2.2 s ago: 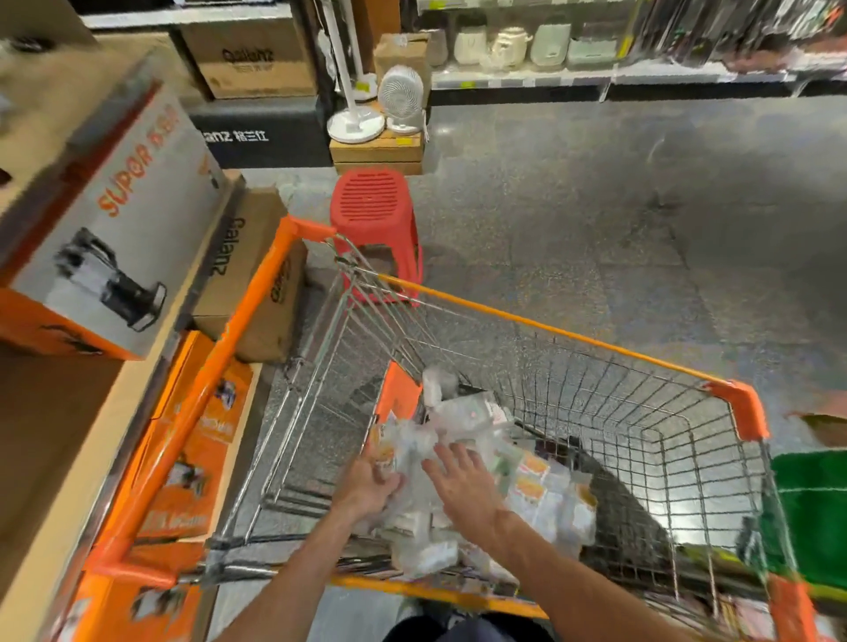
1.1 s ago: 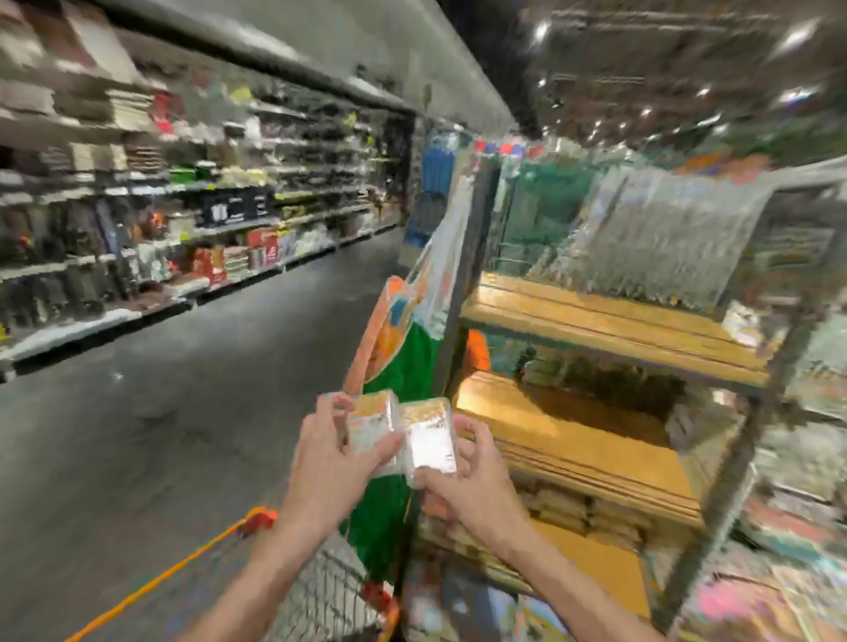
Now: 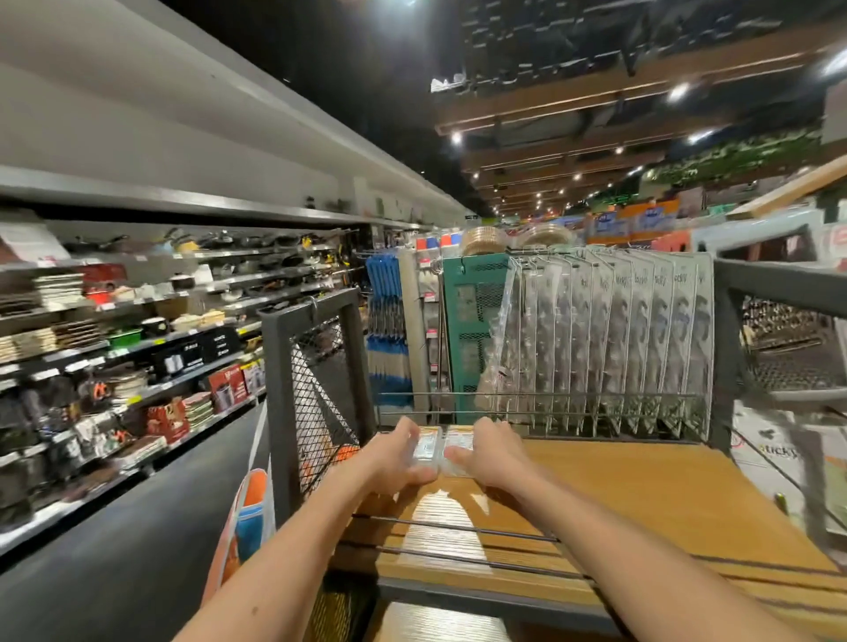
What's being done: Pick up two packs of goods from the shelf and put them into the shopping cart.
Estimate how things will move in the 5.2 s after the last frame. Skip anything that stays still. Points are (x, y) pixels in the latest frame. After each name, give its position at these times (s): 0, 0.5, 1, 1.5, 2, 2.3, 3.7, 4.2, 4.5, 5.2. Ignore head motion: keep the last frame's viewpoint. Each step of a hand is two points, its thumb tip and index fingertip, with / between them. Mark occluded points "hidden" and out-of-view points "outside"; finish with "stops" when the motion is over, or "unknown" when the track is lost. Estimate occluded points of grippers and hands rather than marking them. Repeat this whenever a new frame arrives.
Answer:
small clear box with orange label: hidden hidden hidden hidden hidden hidden (562, 462) (554, 456) (531, 451) (531, 451)
left hand: (439, 470)/(420, 434) (415, 454)/(408, 414) outside unknown
right hand: (447, 447)/(469, 447) (411, 440)/(432, 401) outside unknown

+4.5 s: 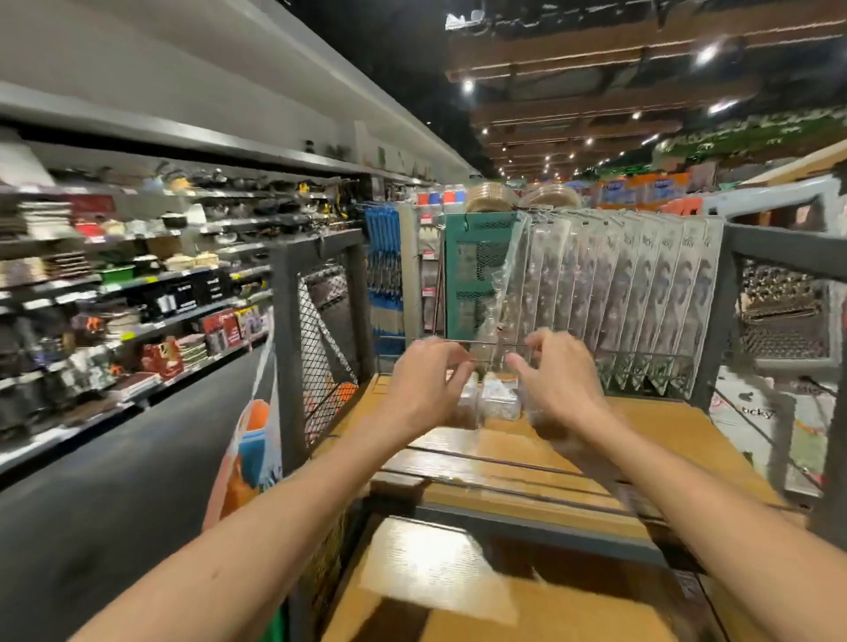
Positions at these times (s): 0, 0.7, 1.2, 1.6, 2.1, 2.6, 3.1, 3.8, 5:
small clear box with orange label: hidden hidden hidden hidden outside outside (536, 363) hidden hidden
small clear box with orange label: hidden hidden hidden outside outside outside (605, 389) (642, 410) hidden
right hand: (508, 353)/(527, 349) outside unknown

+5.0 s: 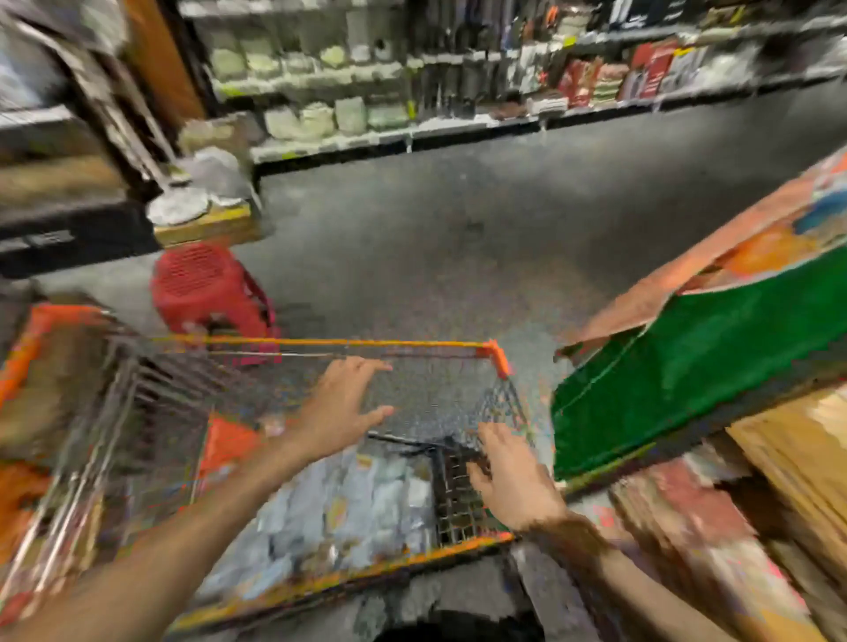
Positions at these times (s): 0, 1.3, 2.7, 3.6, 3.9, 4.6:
small clear box with orange label: hidden (255, 488) outside outside outside outside
long clear pack with green edge: hidden (300, 469) outside outside stops
left hand: (396, 408)/(386, 374) (252, 505)/(247, 465) outside outside outside outside
right hand: (471, 457)/(470, 426) (299, 484)/(317, 470) outside outside outside outside

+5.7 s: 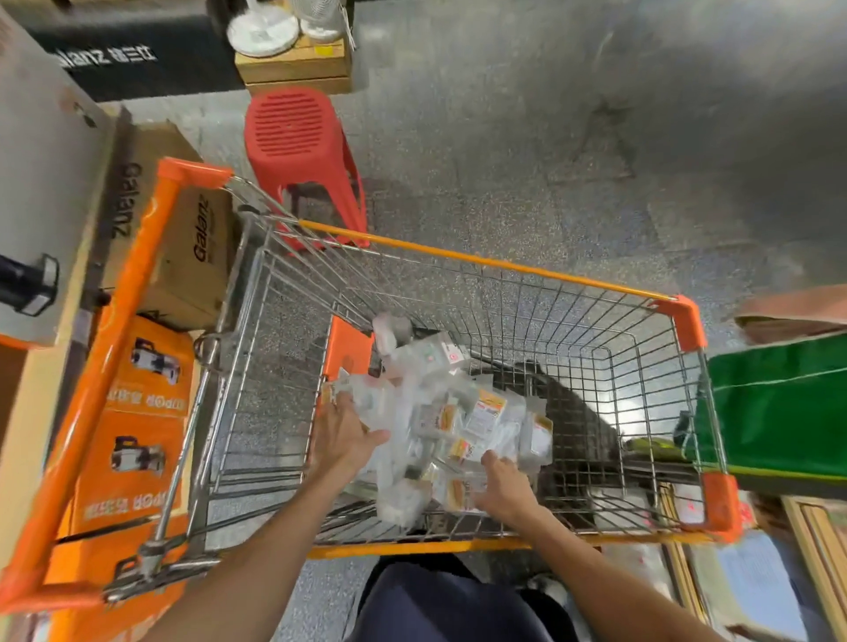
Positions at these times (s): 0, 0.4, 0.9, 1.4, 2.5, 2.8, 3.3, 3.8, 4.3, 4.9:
small clear box with orange label: (360, 401) (366, 399) (592, 359) hidden hidden hidden hidden hidden hidden hidden
small clear box with orange label: (463, 494) (468, 487) (658, 390) hidden hidden hidden hidden hidden hidden hidden
long clear pack with green edge: hidden hidden hidden hidden hidden hidden hidden hidden (393, 433) (465, 410)
small clear box with orange label: hidden hidden hidden hidden hidden hidden hidden (473, 455) (466, 459) (560, 426)
left hand: (390, 434)/(348, 396) (395, 425)/(363, 397) (628, 316)/(624, 334) unknown
right hand: (475, 493)/(483, 461) (491, 475)/(494, 457) (690, 433)/(726, 402) unknown

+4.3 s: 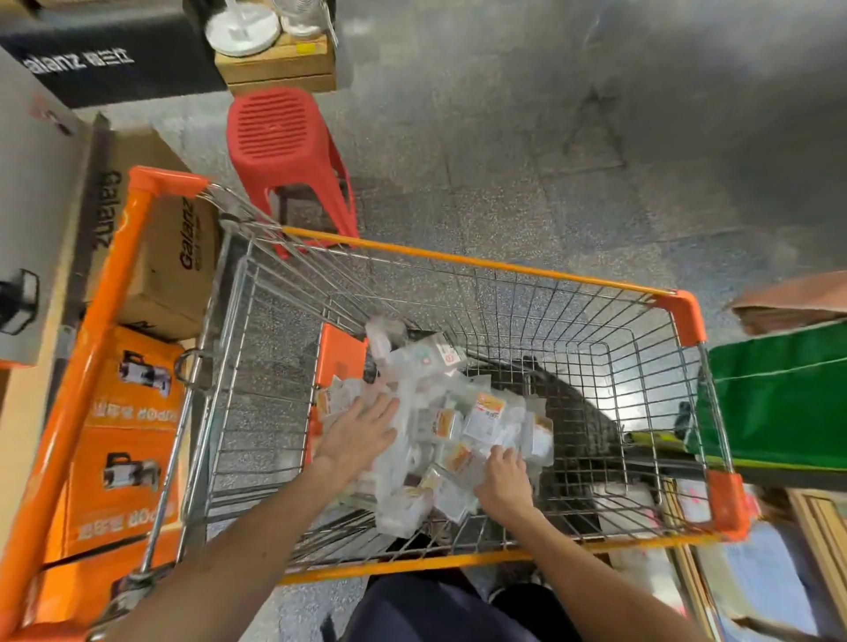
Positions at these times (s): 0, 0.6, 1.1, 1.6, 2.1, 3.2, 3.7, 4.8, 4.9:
long clear pack with green edge: (389, 443) (456, 414) outside outside outside outside stops
small clear box with orange label: (466, 465) (571, 438) outside hidden hidden hidden hidden hidden hidden
left hand: (358, 429)/(397, 418) (456, 424)/(434, 377) outside outside outside unknown
right hand: (484, 482)/(490, 458) (552, 458)/(577, 446) outside outside unknown

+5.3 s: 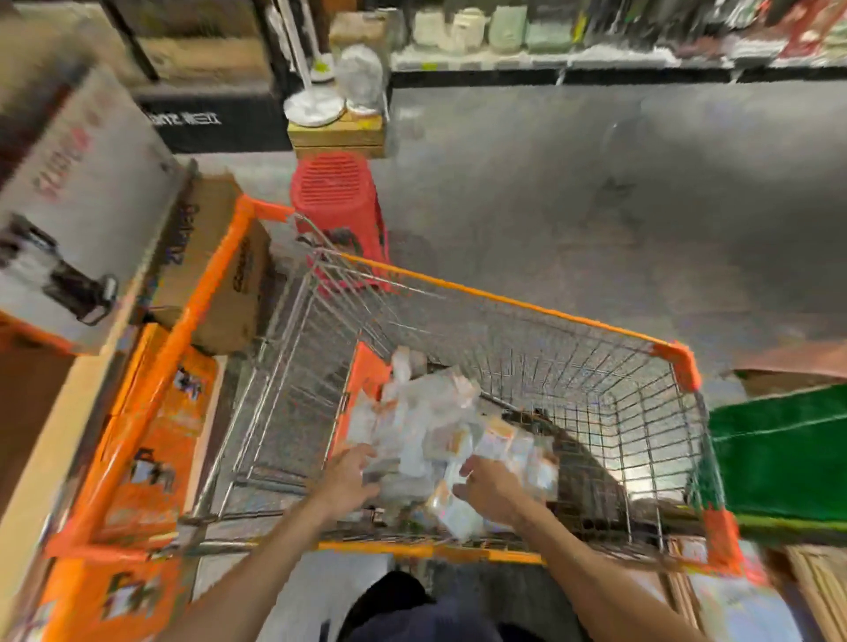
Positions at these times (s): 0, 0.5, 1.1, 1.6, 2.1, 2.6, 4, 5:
small clear box with orange label: hidden (411, 482) (485, 419) outside hidden hidden hidden hidden
small clear box with orange label: (454, 507) (448, 502) (536, 441) hidden hidden hidden hidden hidden
left hand: (381, 494)/(372, 461) (381, 479)/(407, 460) (491, 425)/(492, 402) outside unknown
right hand: (453, 488)/(463, 476) (464, 504)/(467, 470) (531, 463)/(552, 473) unknown

